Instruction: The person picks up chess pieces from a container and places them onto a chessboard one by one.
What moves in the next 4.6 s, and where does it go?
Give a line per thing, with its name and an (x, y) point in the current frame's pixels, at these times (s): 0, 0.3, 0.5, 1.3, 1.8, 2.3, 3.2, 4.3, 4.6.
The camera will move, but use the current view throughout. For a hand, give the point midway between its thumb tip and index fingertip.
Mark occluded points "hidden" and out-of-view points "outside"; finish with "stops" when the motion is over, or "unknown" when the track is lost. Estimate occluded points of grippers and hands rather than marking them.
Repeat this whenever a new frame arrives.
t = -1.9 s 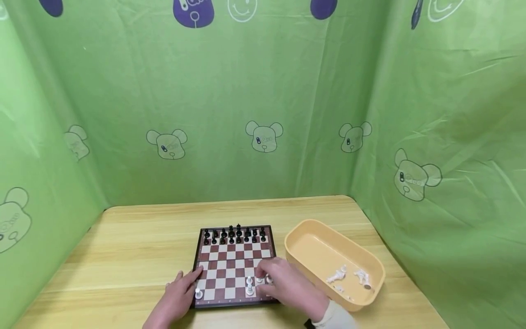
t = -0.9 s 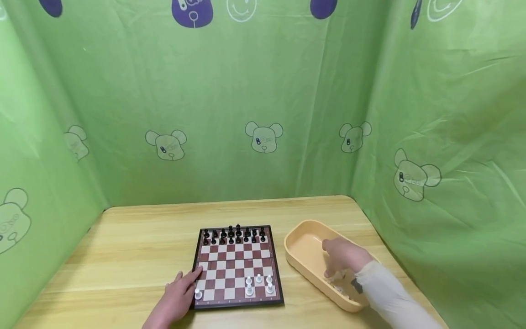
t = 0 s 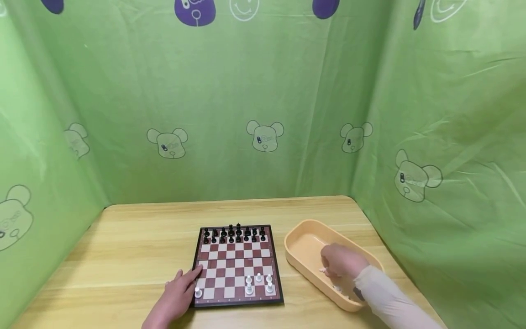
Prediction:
tall white chess piece: (325, 271) (323, 265) (320, 259) (306, 239) (302, 238) (287, 239) (260, 242) (244, 254) (239, 258)
right hand: (339, 269) (337, 265) (333, 260) (317, 238) (311, 234) (296, 234) (270, 238) (254, 250) (250, 254)

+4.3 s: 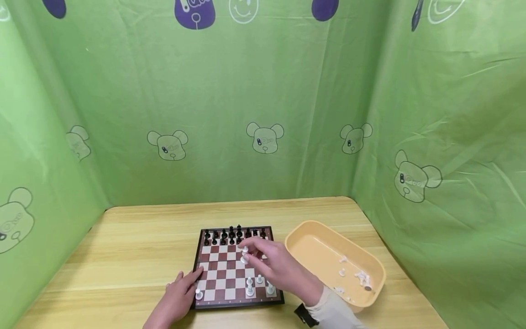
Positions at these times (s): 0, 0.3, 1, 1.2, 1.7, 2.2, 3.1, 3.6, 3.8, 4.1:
tall white chess piece: (244, 255) (240, 259) (237, 273) (237, 278) (238, 285) (239, 289) stops
right hand: (255, 251) (250, 255) (246, 268) (247, 273) (249, 281) (249, 285) (250, 284) (287, 253) (306, 242) (335, 248)

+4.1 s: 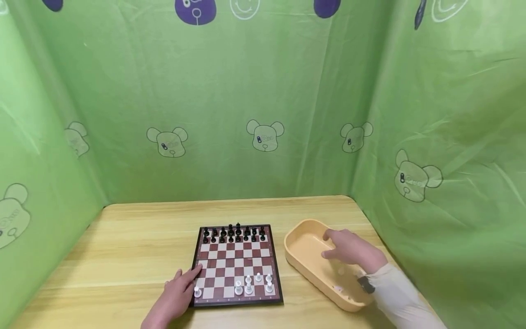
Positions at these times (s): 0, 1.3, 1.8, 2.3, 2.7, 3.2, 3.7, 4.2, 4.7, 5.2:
white chess pawn: hidden hidden hidden hidden hidden (303, 230) (290, 221) (272, 222) (266, 222) (244, 237)

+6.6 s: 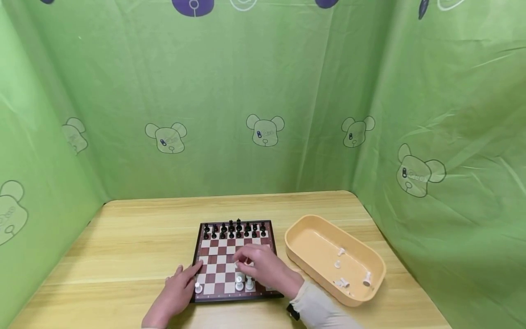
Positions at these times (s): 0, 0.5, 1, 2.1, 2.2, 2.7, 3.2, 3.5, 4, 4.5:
right hand: (248, 261) (249, 266) (250, 269) (253, 261) (255, 258) (297, 237) (328, 244) (339, 260) (352, 271) (355, 269)

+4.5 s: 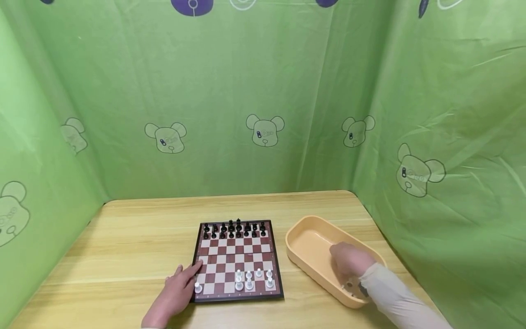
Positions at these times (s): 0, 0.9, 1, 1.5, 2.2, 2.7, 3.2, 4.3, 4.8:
white chess knight: hidden (337, 261) (336, 258) (323, 242) (302, 229) (293, 218) (289, 220) (266, 237) (263, 250)
right hand: (355, 269) (349, 262) (346, 261) (331, 247) (312, 227) (304, 219) (300, 221) (278, 238) (274, 250)

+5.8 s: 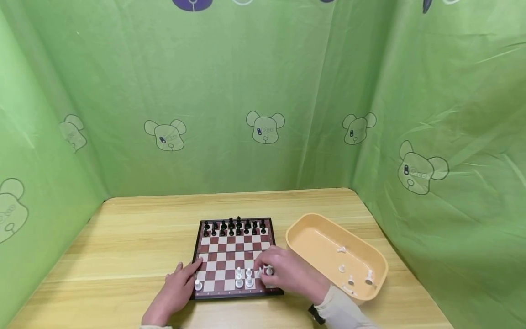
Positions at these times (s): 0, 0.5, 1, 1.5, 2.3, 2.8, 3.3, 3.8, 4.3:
white chess pawn: (342, 268) (342, 268) (342, 268) (342, 268) hidden hidden hidden (336, 265) (334, 244)
right hand: (272, 271) (270, 279) (271, 281) (270, 281) (330, 245) (348, 257) (355, 262) (350, 258) (347, 247)

